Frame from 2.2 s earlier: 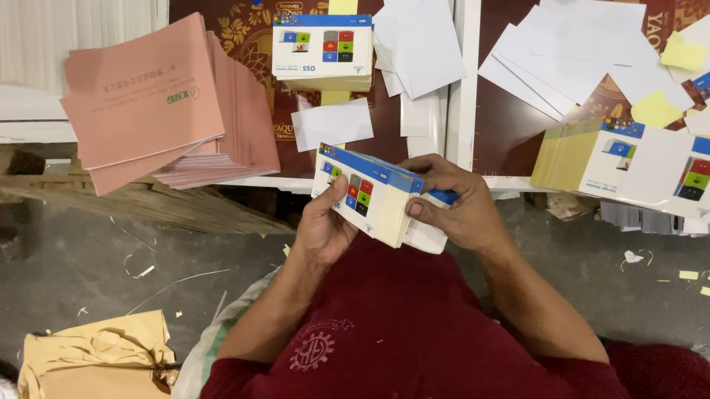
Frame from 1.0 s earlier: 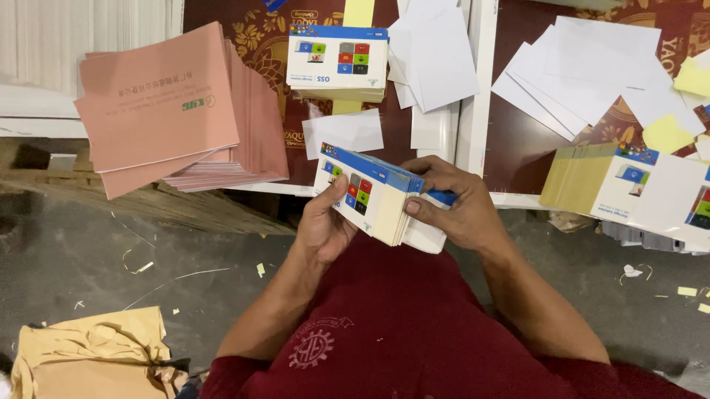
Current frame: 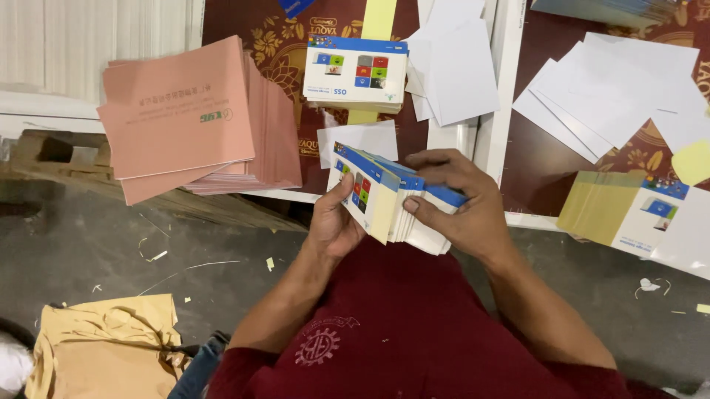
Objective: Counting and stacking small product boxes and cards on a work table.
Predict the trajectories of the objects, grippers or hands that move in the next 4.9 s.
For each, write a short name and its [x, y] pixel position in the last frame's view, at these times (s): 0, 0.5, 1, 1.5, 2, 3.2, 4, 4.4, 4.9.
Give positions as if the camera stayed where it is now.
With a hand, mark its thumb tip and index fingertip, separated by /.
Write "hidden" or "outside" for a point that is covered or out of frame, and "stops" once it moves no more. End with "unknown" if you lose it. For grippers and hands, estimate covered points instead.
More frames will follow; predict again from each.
stack of blue and white SSD cards with yellow backs: [394, 199] [377, 190] [375, 186] [382, 188] [389, 191] stops
left hand: [347, 175]/[370, 167] [342, 173]/[357, 159] [345, 168]/[362, 157] [347, 169]/[366, 160] [345, 167]/[373, 162] stops
right hand: [405, 206]/[410, 183] [413, 209]/[398, 186] [404, 204]/[404, 185] [400, 197]/[403, 183] [386, 199]/[403, 188] [386, 194]/[396, 189] [384, 195]/[393, 187] [382, 196]/[390, 186] [383, 200]/[400, 194]

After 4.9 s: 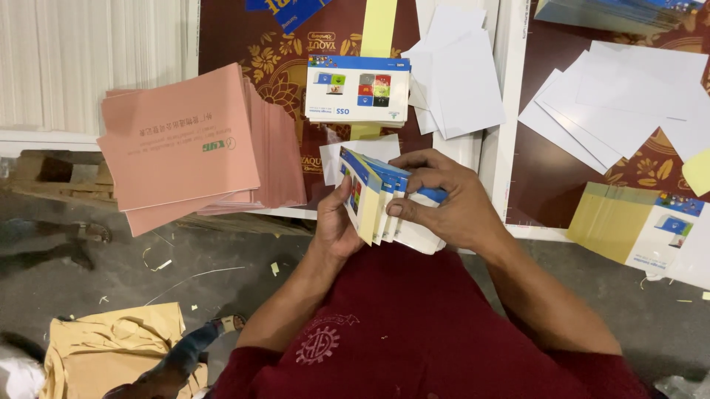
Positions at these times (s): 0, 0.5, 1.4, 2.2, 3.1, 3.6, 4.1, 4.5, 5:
stack of blue and white SSD cards with yellow backs: [394, 202] [394, 202] [396, 199] [398, 200] [388, 197] stops
left hand: [344, 177]/[374, 170] [345, 177]/[377, 171] [344, 176]/[376, 170] [344, 177]/[371, 167] [342, 175]/[366, 164] [344, 176]/[357, 160] [351, 175]/[368, 165] stops
right hand: [387, 214]/[404, 206] [388, 211]/[398, 203] [385, 208]/[396, 168] [396, 197]/[397, 169] [392, 210]/[396, 185] [421, 216]/[404, 187] [410, 220]/[411, 184] [409, 216]/[408, 186] [406, 212]/[404, 185]

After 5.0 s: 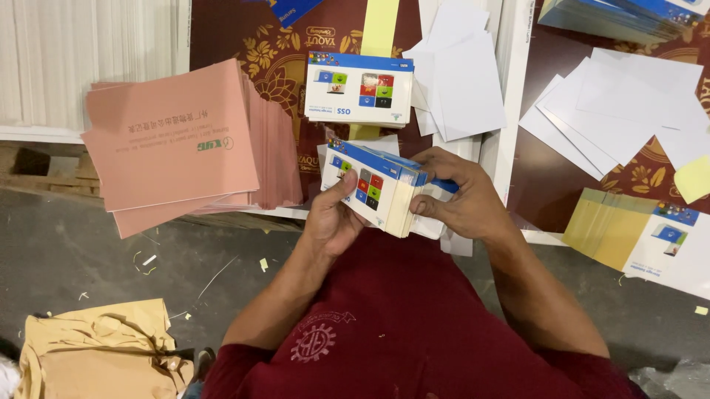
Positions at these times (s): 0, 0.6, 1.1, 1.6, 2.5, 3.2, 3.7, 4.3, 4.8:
right hand: [408, 211]/[406, 184] [400, 210]/[410, 190] [406, 191]/[415, 159] [404, 213]/[406, 175] [397, 210]/[396, 175] [396, 207]/[394, 178] [396, 207]/[399, 183] [410, 218]/[407, 186] [405, 208]/[406, 182]

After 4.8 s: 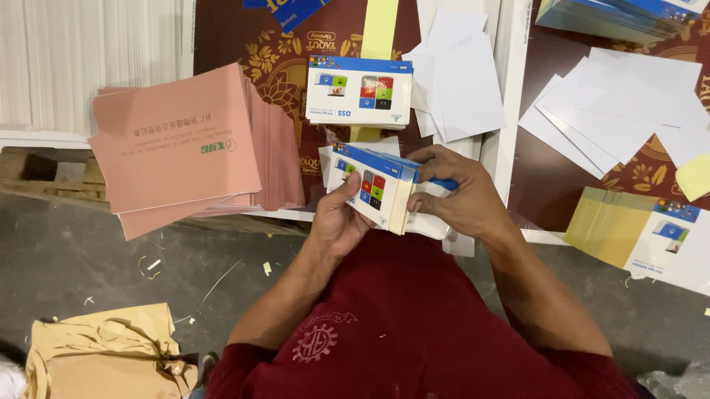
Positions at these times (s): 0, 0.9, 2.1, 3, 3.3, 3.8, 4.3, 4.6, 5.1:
stack of blue and white SSD cards with yellow backs: [388, 191] [390, 192] [423, 189] [423, 164] [572, 184] [589, 241] [359, 216] [372, 211] [383, 215]
small batch of blue and white SSD cards: hidden hidden [365, 188] [378, 188] [455, 156] [591, 136] [572, 139] stops
left hand: [352, 174]/[372, 166] [350, 174]/[372, 166] [350, 179]/[359, 163] [369, 185]/[365, 167] [455, 162]/[451, 147] [583, 131]/[573, 58] [359, 230]/[319, 179] [360, 217]/[351, 202] [371, 221]/[340, 218]
right hand: [405, 209]/[406, 183] [403, 207]/[405, 191] [408, 200]/[419, 154] [438, 191]/[453, 165] [555, 221]/[609, 218] [564, 267]/[613, 265] [404, 229]/[385, 204] [402, 225]/[395, 197] [414, 226]/[413, 204]

